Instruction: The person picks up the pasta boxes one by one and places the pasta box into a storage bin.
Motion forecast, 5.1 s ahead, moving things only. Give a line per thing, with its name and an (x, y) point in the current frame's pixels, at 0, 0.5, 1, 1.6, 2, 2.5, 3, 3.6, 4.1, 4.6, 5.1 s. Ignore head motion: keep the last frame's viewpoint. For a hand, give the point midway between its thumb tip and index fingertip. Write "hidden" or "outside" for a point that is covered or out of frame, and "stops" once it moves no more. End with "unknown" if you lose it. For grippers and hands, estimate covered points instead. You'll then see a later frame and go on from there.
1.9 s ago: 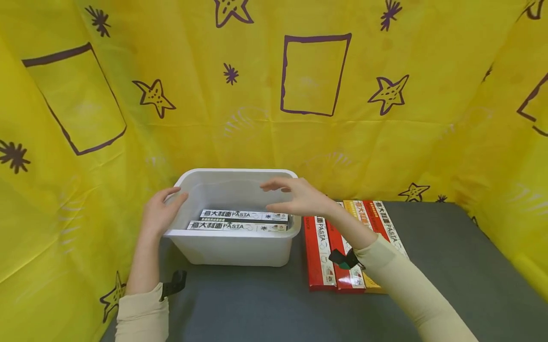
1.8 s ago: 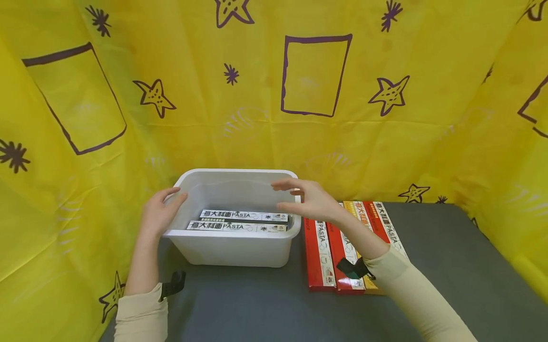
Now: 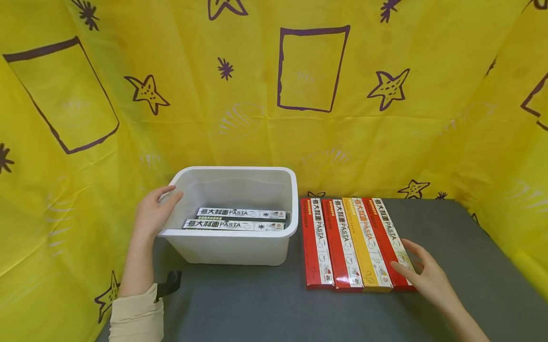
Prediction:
red pasta box: (388, 239) (389, 240) (388, 239) (388, 239) (390, 238) (388, 237) (390, 235) (391, 223) (378, 211) (357, 199) (337, 192)
right hand: (397, 253) (401, 262) (397, 263) (399, 264) (400, 265) (398, 266) (406, 256) (409, 243) (396, 232) (379, 220) (361, 212)

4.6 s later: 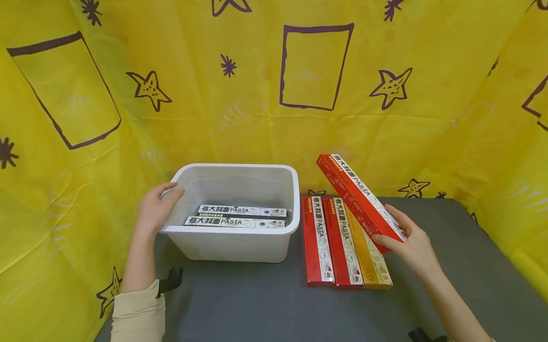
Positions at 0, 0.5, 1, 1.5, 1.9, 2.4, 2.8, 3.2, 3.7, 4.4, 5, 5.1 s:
red pasta box: (360, 198) (340, 191) (318, 188) (294, 189) (276, 193) (262, 196) (255, 202) (240, 207) stops
right hand: (380, 219) (363, 211) (342, 205) (319, 203) (299, 197) (278, 189) (264, 195) (263, 186) (300, 191) (344, 226) (369, 244) (370, 246)

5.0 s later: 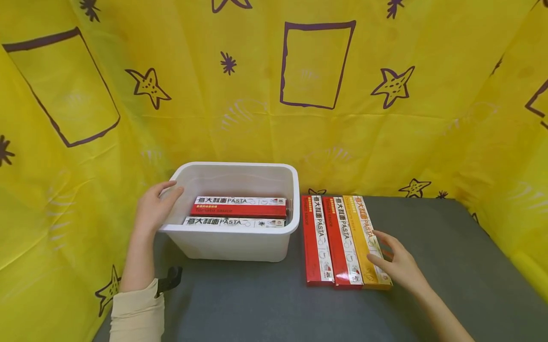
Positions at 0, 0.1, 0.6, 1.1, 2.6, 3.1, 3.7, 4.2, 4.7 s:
yellow pasta box: (366, 238) (366, 238) (366, 239) (364, 238) (366, 237) (370, 235) (372, 228) (368, 221) (357, 209)
right hand: (369, 244) (371, 247) (372, 259) (370, 260) (375, 259) (381, 254) (384, 248) (381, 240) (373, 228)

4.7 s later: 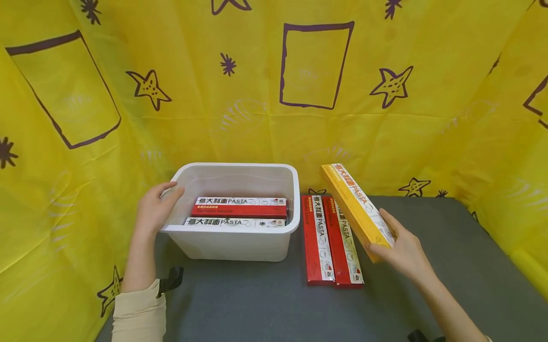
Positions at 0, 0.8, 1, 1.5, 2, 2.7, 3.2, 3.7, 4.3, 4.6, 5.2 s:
yellow pasta box: (357, 208) (326, 188) (316, 187) (290, 191) (271, 200) (251, 211) (233, 218) stops
right hand: (373, 227) (345, 207) (335, 206) (313, 204) (295, 205) (271, 201) (257, 201) (290, 194) (329, 219) (337, 232) (343, 251)

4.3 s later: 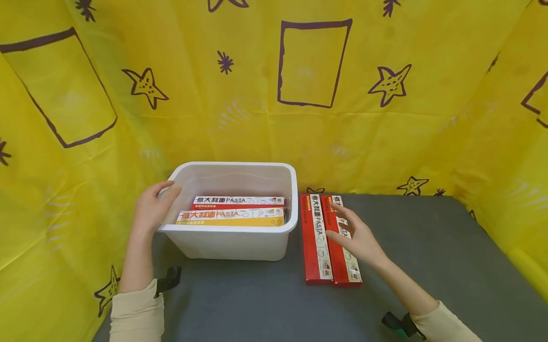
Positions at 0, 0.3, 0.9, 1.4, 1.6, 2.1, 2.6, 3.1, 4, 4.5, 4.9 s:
red pasta box: (341, 241) (341, 241) (342, 237) (341, 235) (341, 235) (340, 235) (339, 236) (341, 237) (345, 233) (347, 224) (345, 218)
right hand: (327, 218) (335, 231) (341, 251) (341, 259) (341, 260) (339, 260) (336, 261) (341, 259) (355, 251) (360, 243) (359, 237)

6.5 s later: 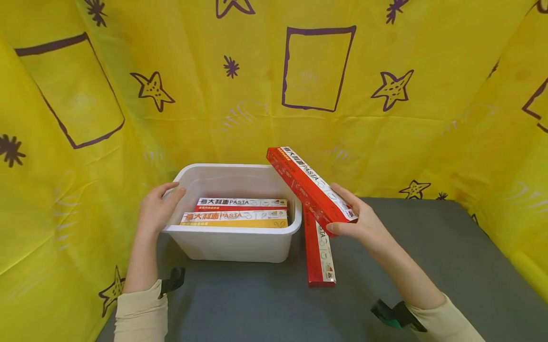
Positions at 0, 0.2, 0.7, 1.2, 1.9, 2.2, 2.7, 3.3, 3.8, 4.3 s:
red pasta box: (311, 188) (300, 188) (281, 187) (263, 192) (257, 197) (251, 194) (240, 200) stops
right hand: (326, 204) (318, 201) (301, 194) (281, 188) (266, 187) (268, 182) (280, 175) (316, 213) (321, 241) (319, 257)

